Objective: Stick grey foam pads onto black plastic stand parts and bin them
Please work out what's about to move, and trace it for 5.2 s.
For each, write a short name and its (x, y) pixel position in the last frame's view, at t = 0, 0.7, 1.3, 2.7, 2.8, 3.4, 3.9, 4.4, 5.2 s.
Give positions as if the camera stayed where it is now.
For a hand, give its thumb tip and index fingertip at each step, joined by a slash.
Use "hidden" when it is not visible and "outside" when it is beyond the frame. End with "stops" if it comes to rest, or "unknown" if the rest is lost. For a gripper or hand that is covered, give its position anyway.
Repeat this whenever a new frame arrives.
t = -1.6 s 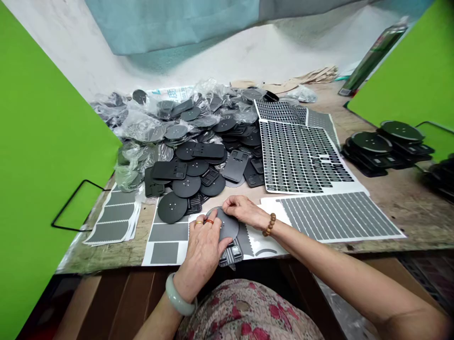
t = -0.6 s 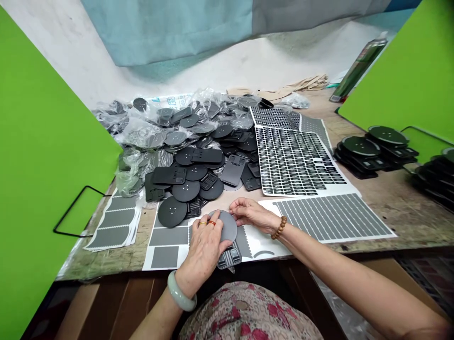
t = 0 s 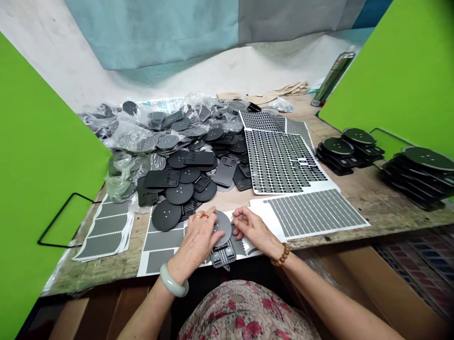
white sheet of curved grey foam pads: (238, 247) (238, 247) (238, 247) (241, 236) (241, 236) (236, 239) stops
curved grey foam pad: (257, 247) (257, 247) (257, 247) (264, 236) (261, 232) (212, 213) stops
left hand: (220, 230)/(219, 221) (203, 228)/(191, 218) (210, 239)/(209, 231) (246, 273)/(253, 256) (245, 271)/(252, 257) (211, 255)/(215, 244) (207, 252)/(210, 243) (208, 252)/(211, 243) (212, 249)/(211, 231)
right hand: (232, 219)/(233, 216) (216, 207)/(213, 209) (266, 232)/(265, 237) (274, 233)/(278, 242) (272, 229)/(276, 238) (222, 209)/(222, 210) stops

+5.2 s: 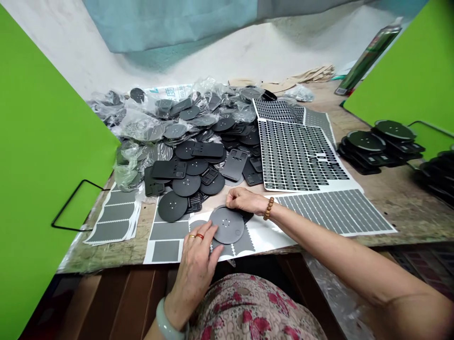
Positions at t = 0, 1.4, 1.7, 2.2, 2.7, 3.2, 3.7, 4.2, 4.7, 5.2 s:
black plastic stand part with round disc: (228, 224) (230, 225) (230, 225) (230, 225) (229, 225) (232, 222) (230, 226) (228, 216) (223, 211) (231, 211)
left hand: (218, 244)/(218, 226) (228, 240)/(222, 217) (229, 240)/(222, 218) (228, 240)/(222, 217) (229, 240)/(222, 217) (225, 221)/(222, 205) (219, 211)/(219, 212) (209, 228)/(208, 225) (222, 232)/(227, 223) (232, 227)/(235, 221)
right hand: (229, 207)/(229, 207) (232, 205)/(229, 208) (231, 206)/(231, 209) (232, 205)/(232, 210) (233, 203)/(229, 206) (251, 204)/(252, 205) (243, 226)/(244, 221) (221, 195)/(217, 199) (236, 197)/(235, 199) (264, 249)/(263, 254)

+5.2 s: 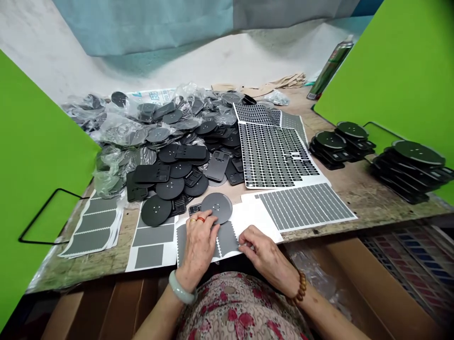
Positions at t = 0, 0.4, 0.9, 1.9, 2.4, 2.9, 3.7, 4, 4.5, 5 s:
curved grey foam pad: hidden hidden hidden hidden (174, 230) (186, 218) (207, 217) (212, 224) (221, 213) (210, 195)
left hand: (215, 226)/(218, 220) (219, 256)/(224, 244) (199, 251)/(202, 240) (198, 256)/(201, 241) (199, 255)/(201, 240) (196, 254)/(199, 241) (199, 225)/(198, 228) (207, 223)/(208, 221) (205, 231)/(206, 223) (204, 230)/(206, 222)
right hand: (245, 245)/(243, 249) (244, 250)/(242, 256) (235, 237)/(234, 244) (180, 232)/(180, 235) (180, 233)/(179, 234) (186, 213)/(191, 210) (210, 213)/(210, 210) (215, 229)/(220, 233) (226, 208)/(230, 212) (216, 193)/(220, 192)

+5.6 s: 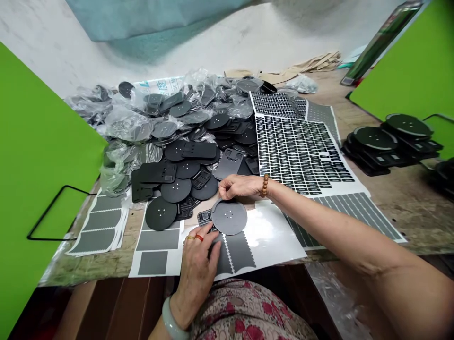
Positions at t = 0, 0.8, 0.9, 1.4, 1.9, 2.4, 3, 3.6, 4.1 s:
left hand: (216, 241)/(219, 234) (216, 241)/(218, 234) (215, 240)/(217, 234) (217, 239)/(219, 235) (218, 239)/(219, 233) (232, 243)/(221, 233) (231, 241)/(221, 235) (238, 234)/(225, 225) (238, 233)/(226, 226)

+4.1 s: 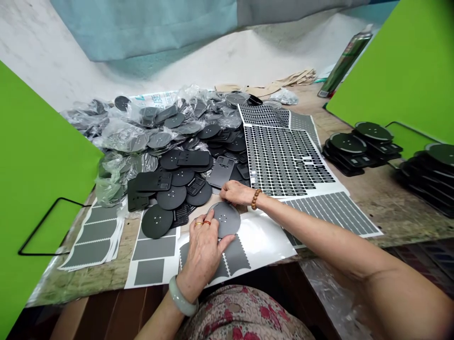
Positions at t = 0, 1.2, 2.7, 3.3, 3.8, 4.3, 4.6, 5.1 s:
black plastic stand part with round disc: (223, 220) (219, 222) (239, 293) (221, 239) (202, 228) (242, 220) stops
white sheet of curved grey foam pads: (236, 247) (236, 247) (236, 247) (245, 246) (221, 241) (211, 250) stops
curved grey foam pad: (211, 208) (211, 210) (261, 309) hidden hidden hidden hidden hidden
left hand: (232, 236)/(220, 230) (193, 215)/(194, 213) (236, 285)/(242, 278) (220, 237)/(219, 227) (204, 230)/(202, 220) (246, 221)/(236, 212) stops
right hand: (222, 197)/(224, 202) (232, 200)/(233, 203) (238, 248)/(234, 250) (281, 250)/(271, 241) (268, 235)/(258, 227) (269, 206)/(265, 208) (269, 206)/(267, 208) (270, 208)/(269, 211)

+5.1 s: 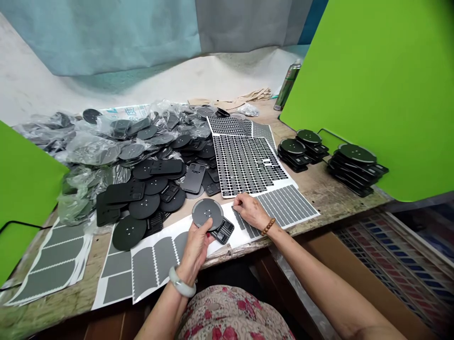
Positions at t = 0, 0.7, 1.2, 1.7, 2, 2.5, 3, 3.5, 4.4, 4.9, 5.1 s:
black plastic stand part with round disc: (211, 218) (211, 218) (200, 220) (188, 226) (183, 229) (176, 237) stops
small grey foam strip: hidden (235, 208) (236, 208) (222, 237) (217, 242) (208, 230) (200, 231) stops
left hand: (214, 218)/(208, 211) (214, 218)/(208, 210) (198, 220)/(197, 210) (187, 227)/(185, 220) (183, 229)/(178, 219) (175, 237)/(167, 225) (177, 239)/(168, 227) (177, 239)/(167, 228) (179, 241)/(169, 228) (178, 239)/(168, 228) (175, 238)/(167, 227)
right hand: (237, 205)/(236, 208) (238, 202)/(233, 204) (237, 207)/(240, 210) (223, 236)/(227, 240) (217, 240)/(222, 243) (212, 230)/(213, 235) (204, 229)/(205, 234) (203, 227)/(204, 232) (205, 229)/(203, 233) (203, 228)/(205, 228) (206, 225)/(204, 223)

